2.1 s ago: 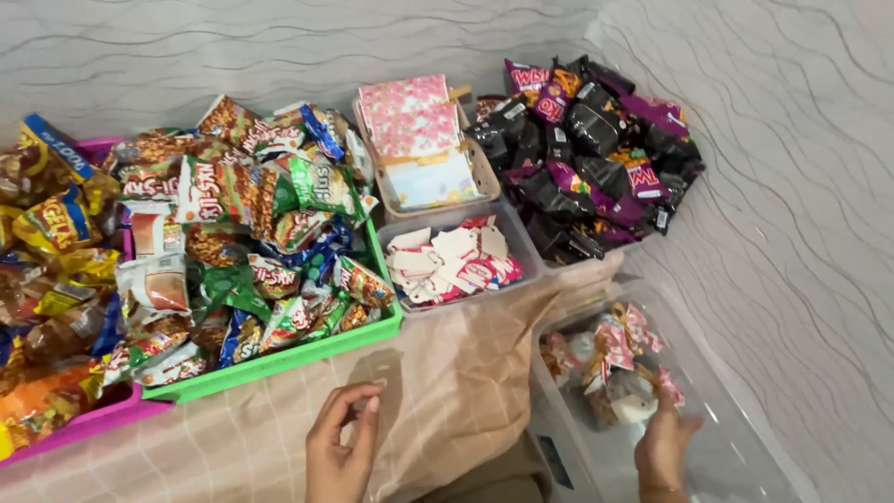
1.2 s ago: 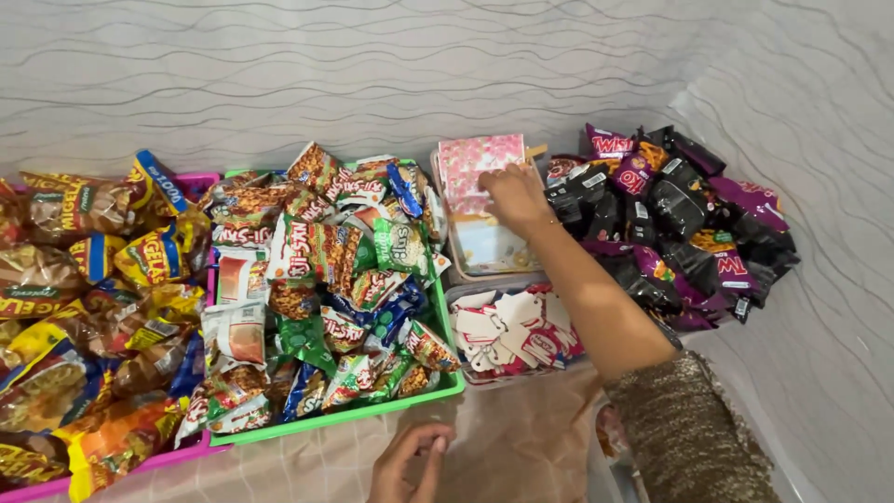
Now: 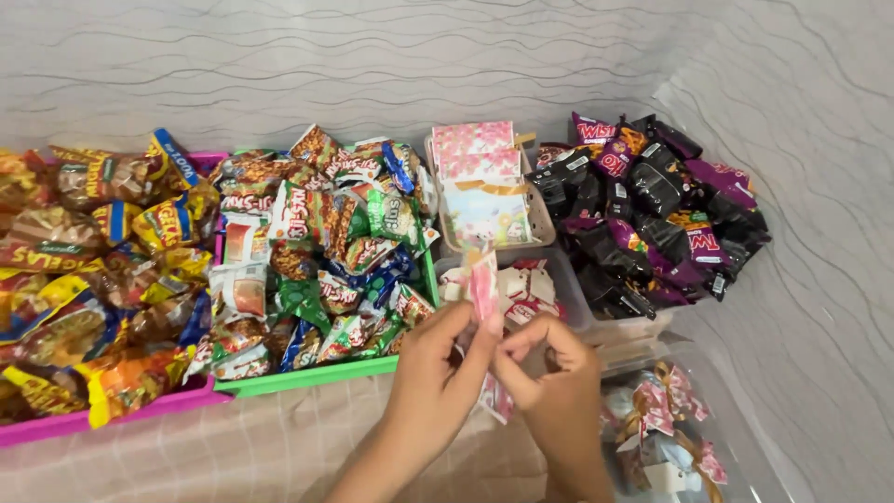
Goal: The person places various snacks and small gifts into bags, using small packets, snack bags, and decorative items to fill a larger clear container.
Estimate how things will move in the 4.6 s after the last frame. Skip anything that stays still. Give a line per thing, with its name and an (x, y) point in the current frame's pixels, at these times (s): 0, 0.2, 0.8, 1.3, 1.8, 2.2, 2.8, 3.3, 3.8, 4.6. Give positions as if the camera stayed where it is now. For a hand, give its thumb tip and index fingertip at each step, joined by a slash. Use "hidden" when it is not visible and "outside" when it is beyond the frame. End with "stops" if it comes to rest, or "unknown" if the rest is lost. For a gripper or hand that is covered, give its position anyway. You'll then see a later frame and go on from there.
floral drawstring gift bag: (483, 314) (488, 345) (510, 380) (541, 339) (511, 307) (503, 327) (586, 265) (588, 241) (596, 247) (520, 194)
black and purple snack packet: (566, 173) (566, 173) (566, 173) (566, 173) (566, 173) (566, 173) (556, 175) (564, 168) (722, 163) (634, 227)
left hand: (496, 324)/(478, 360) (500, 365)/(492, 398) (491, 400)/(466, 421) (563, 478)/(567, 448) (573, 452)/(564, 444) (518, 418)/(522, 403) (542, 255)/(571, 243) (531, 241)/(534, 255) (545, 245)/(543, 260) (570, 246)/(595, 188)
right hand: (493, 352)/(501, 360) (468, 400)/(496, 385) (522, 421)/(533, 418) (527, 463)/(517, 457) (498, 449)/(488, 443) (516, 422)/(500, 417) (570, 187)/(549, 155) (573, 186)/(563, 151) (757, 175)/(781, 144) (597, 229)/(651, 233)

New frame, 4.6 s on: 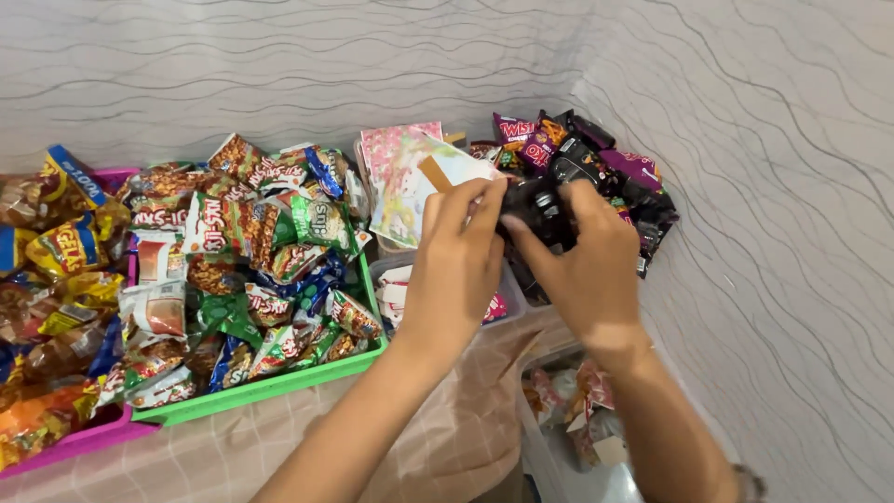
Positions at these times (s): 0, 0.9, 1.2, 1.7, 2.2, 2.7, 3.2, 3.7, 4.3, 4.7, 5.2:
floral drawstring gift bag: (426, 189) (315, 267) (367, 233) (358, 238) (190, 307) (4, 248) (31, 140) (31, 186) (59, 257) (78, 251) (114, 285)
black and purple snack packet: (538, 212) (455, 264) hidden hidden hidden hidden hidden hidden hidden hidden hidden
green, white and brown snack packet: (232, 226) (232, 226) (232, 226) (232, 226) (224, 222) (215, 217) (201, 79) (16, 67) hidden hidden hidden
left hand: (484, 236)/(500, 179) (420, 274)/(433, 217) (440, 318)/(455, 278) (392, 350)/(391, 343) (119, 298)/(151, 262) outside outside outside (4, 138)/(65, 93) (47, 157)/(106, 136) (76, 207)/(91, 221)
right hand: (507, 218)/(556, 217) (440, 299)/(448, 276) (449, 286)/(461, 285) (397, 273)/(403, 256) (251, 236)/(249, 254) (219, 237)/(195, 179) (185, 111)/(195, 57) (18, 102)/outside (125, 206)/(127, 210) (197, 183)/(204, 193) (246, 228)/(246, 244)

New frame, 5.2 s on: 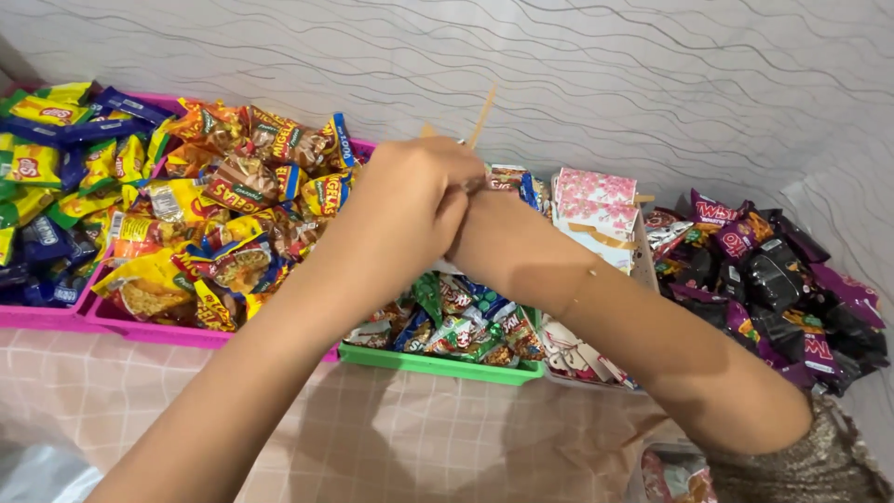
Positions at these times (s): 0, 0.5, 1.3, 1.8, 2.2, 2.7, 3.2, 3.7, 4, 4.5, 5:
floral drawstring gift bag: (444, 263) (459, 266) (379, 301) (120, 304) (6, 300) (118, 243) (155, 254) (89, 330) (108, 390) outside outside
yellow and brown snack packet: (286, 140) (286, 140) hidden hidden hidden hidden (131, 81) (158, 259) (116, 280) (30, 324) hidden
left hand: (444, 196)/(452, 211) (433, 198)/(471, 175) (327, 248)/(370, 206) outside/(38, 209) outside (11, 202)/(63, 150) (89, 205)/(122, 152) (50, 277)/(87, 218) (43, 344)/(84, 268) outside outside
right hand: (485, 234)/(482, 249) (448, 224)/(448, 216) (360, 269)/(364, 289) (205, 71)/(184, 77) (269, 189)/(233, 167) (257, 165)/(260, 138) (75, 163)/(121, 50) (173, 308)/(130, 268) (137, 356)/(127, 330) (25, 362)/outside (34, 254)/(37, 264)

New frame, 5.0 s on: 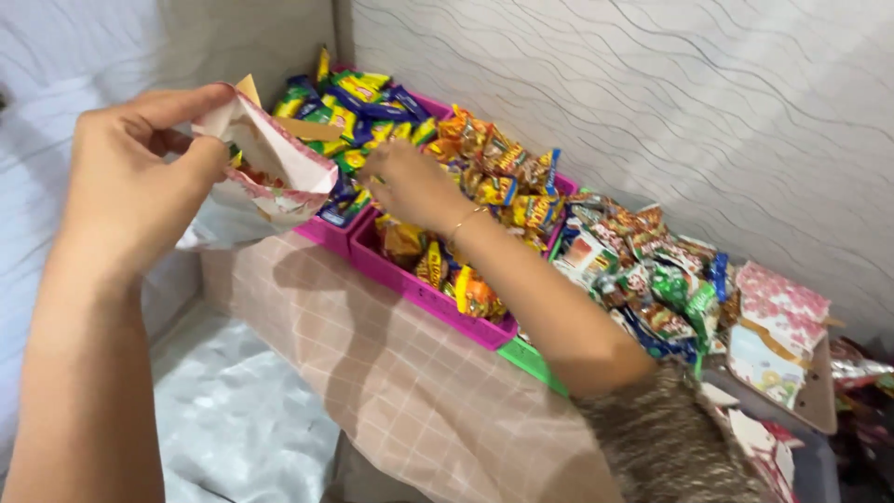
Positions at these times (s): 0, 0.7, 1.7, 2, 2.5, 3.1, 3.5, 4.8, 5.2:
floral drawstring gift bag: (258, 182) (238, 183) (343, 188) (475, 229) (726, 349) (730, 379) (719, 369) (726, 364) (724, 377)
dark blue snack bar: hidden (332, 183) (455, 75) (506, 208) (711, 315) hidden hidden (724, 346) (729, 363)
left hand: (207, 149)/(233, 95) (181, 155)/(204, 104) (301, 162)/(326, 114) (438, 195)/(471, 150) (714, 321)/(785, 285) (722, 361)/(772, 324) (691, 346)/(735, 313) (759, 422)/(722, 368) (710, 369)/(702, 365)
right hand: (368, 179)/(359, 186) (343, 205)/(336, 208) (497, 80)/(489, 76) (548, 218)/(545, 195) (743, 318)/(728, 318) (687, 363)/(683, 362) (703, 368)/(709, 390) (748, 398)/(761, 403) (752, 406)/(746, 395)

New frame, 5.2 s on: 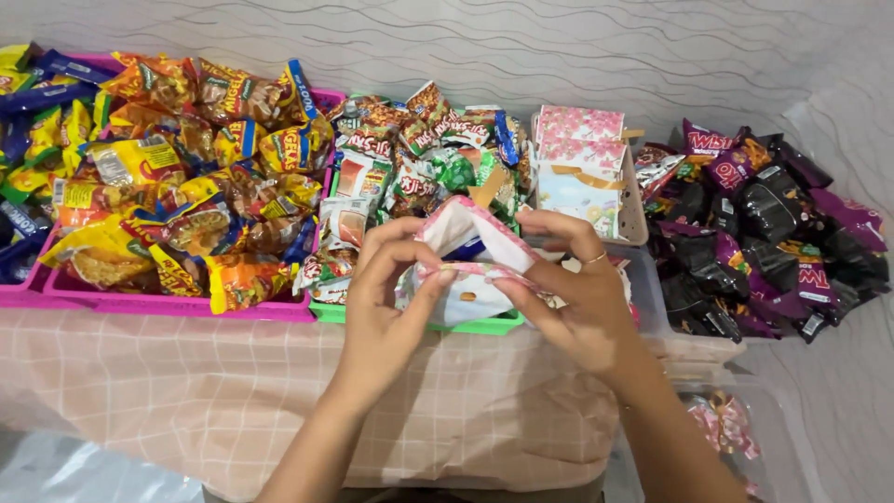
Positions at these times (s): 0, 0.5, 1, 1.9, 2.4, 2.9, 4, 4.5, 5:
floral drawstring gift bag: (468, 268) (441, 245) (467, 231) (472, 258) (471, 263) (476, 244) (436, 231) (433, 246) (422, 238)
left hand: (444, 270)/(438, 267) (479, 297)/(384, 216) (454, 286)/(441, 181) (447, 258)/(478, 210) (439, 243)/(476, 217) (434, 247)/(431, 199) (443, 237)/(451, 245) (441, 248)/(456, 244) (445, 251)/(465, 243)
right hand: (505, 284)/(503, 273) (544, 245)/(528, 216) (513, 226)/(507, 233) (450, 305)/(485, 248) (463, 319)/(468, 278) (490, 278)/(474, 321) (458, 359)/(465, 400) (464, 407)/(443, 400) (547, 308)/(544, 303)

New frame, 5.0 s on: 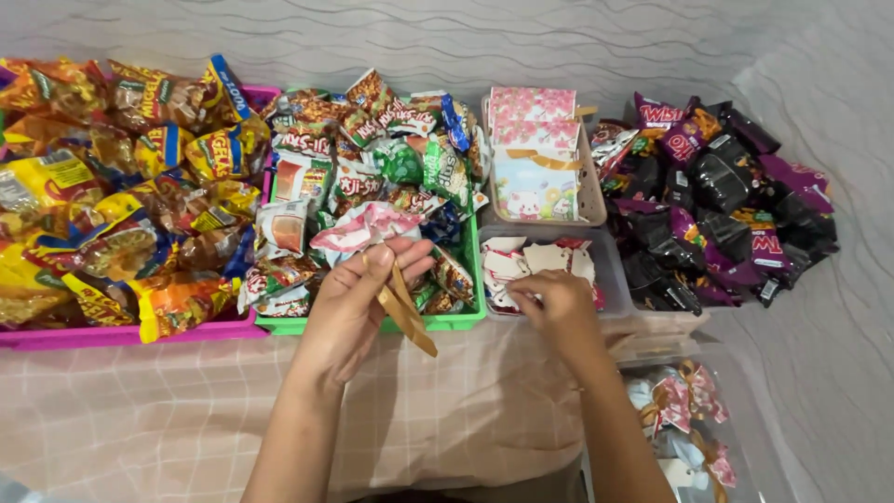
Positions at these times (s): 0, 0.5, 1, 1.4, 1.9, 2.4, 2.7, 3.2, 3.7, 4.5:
floral drawstring gift bag: (366, 238) (372, 232) (377, 234) (380, 235) (379, 234) (385, 231) (383, 233) (384, 235) (387, 238) (373, 222)
small paper gift tag: hidden hidden hidden hidden hidden hidden hidden hidden (513, 260) (440, 234)
left hand: (390, 250)/(414, 239) (398, 246)/(421, 236) (401, 246)/(425, 233) (402, 248)/(427, 234) (402, 246)/(427, 234) (408, 247)/(432, 234) (405, 248)/(430, 234) (407, 249)/(431, 236) (411, 256)/(436, 243) (396, 232)/(424, 216)
right hand: (510, 296)/(506, 291) (502, 290)/(501, 283) (497, 289)/(500, 291) (497, 288)/(499, 289) (493, 271)/(499, 282) (489, 283)/(491, 283) (498, 276)/(502, 273) (490, 294)/(492, 289) (501, 258)/(504, 272) (428, 259)/(442, 255)

